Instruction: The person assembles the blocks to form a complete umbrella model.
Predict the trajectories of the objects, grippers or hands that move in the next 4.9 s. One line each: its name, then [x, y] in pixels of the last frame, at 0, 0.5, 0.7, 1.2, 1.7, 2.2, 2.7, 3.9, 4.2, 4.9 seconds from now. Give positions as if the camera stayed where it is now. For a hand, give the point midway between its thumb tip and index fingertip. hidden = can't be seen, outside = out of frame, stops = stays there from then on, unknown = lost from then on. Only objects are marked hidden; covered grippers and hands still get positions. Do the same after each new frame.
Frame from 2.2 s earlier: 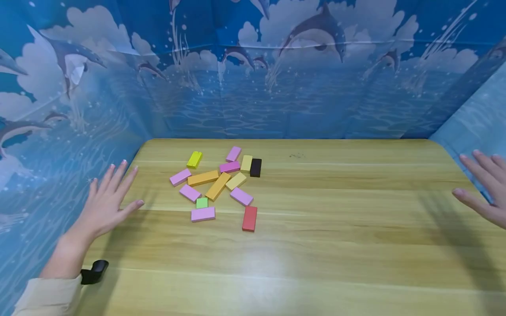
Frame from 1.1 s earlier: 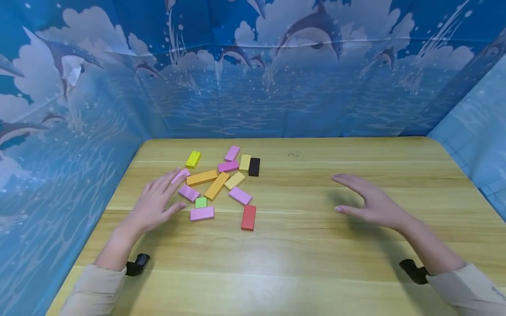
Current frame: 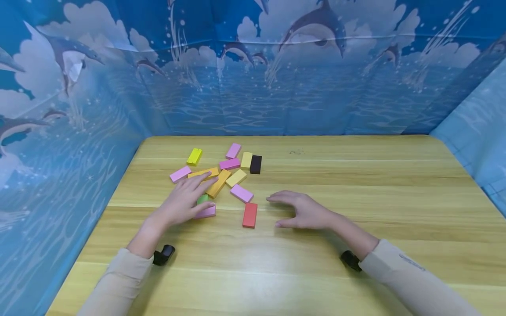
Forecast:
red rectangular block: [250, 215] [250, 215] [250, 215] [249, 216] [251, 215] [262, 219] [281, 224] [299, 235] [299, 238] [298, 242]
light pink rectangular block: [242, 193] [242, 193] [242, 193] [242, 193] [242, 193] [242, 193] [243, 195] [246, 196] [250, 198] [255, 200]
left hand: [224, 191] [233, 189] [234, 189] [236, 189] [244, 192] [248, 192] [250, 195] [254, 194] [259, 196] [264, 198]
right hand: [278, 213] [264, 215] [260, 216] [257, 217] [259, 217] [270, 220] [288, 225] [307, 236] [307, 239] [308, 243]

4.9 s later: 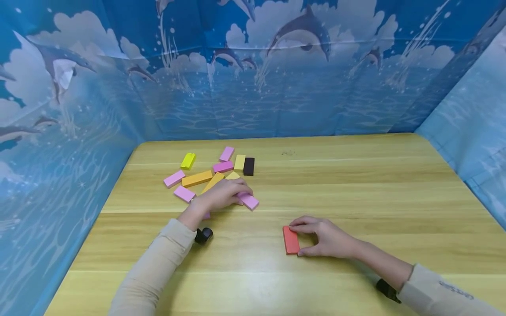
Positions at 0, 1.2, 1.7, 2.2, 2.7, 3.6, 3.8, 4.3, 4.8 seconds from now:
light pink rectangular block: [248, 201] [279, 209] [282, 212] [283, 214] stops
left hand: [257, 199] [287, 207] [291, 210] [293, 213] [294, 214] [296, 212] [296, 211] [293, 208] [272, 197]

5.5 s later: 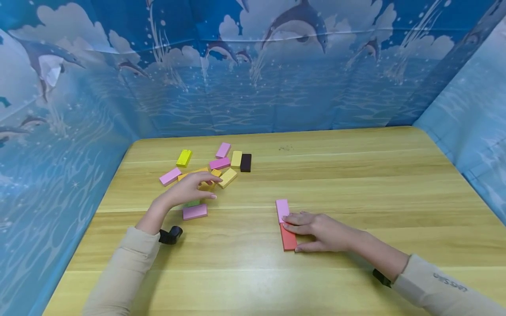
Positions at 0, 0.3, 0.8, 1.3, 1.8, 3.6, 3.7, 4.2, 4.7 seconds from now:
light pink rectangular block: [195, 212] [195, 212] [195, 212] [195, 212] [195, 212] [230, 190] [232, 189] [245, 186] [259, 186]
left hand: [226, 190] [208, 200] [202, 211] [201, 214] [201, 216] [235, 190] [238, 189] [251, 185] [266, 185]

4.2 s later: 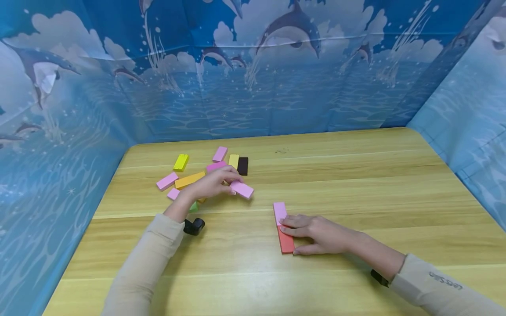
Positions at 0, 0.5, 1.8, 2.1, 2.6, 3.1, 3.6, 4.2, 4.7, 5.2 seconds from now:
light pink rectangular block: [242, 189] [256, 188] [272, 191] stops
left hand: [248, 188] [262, 187] [279, 190] [281, 190] [281, 187] [283, 186] [284, 187] [285, 187] [284, 186] [271, 180]

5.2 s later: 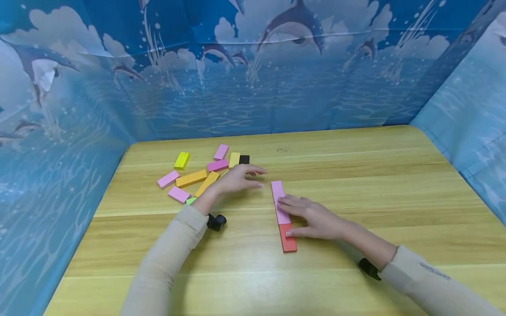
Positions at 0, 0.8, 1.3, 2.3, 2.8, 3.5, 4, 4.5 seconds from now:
long orange block: [207, 183] [207, 183] [207, 183] [207, 184] [206, 182] [205, 182] [203, 175] [226, 166]
left hand: [272, 179] [226, 174] [223, 177] [216, 186] [214, 184] [212, 184] [210, 178] [233, 169]

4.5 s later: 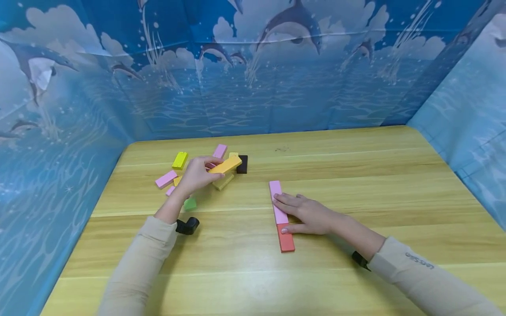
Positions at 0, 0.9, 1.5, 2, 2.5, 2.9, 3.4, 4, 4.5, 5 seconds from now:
long orange block: [225, 166] [280, 170] [289, 172] stops
left hand: [232, 169] [286, 171] [294, 172] [296, 174] [296, 175] [295, 170] [290, 166] [264, 166] [228, 167] [200, 172]

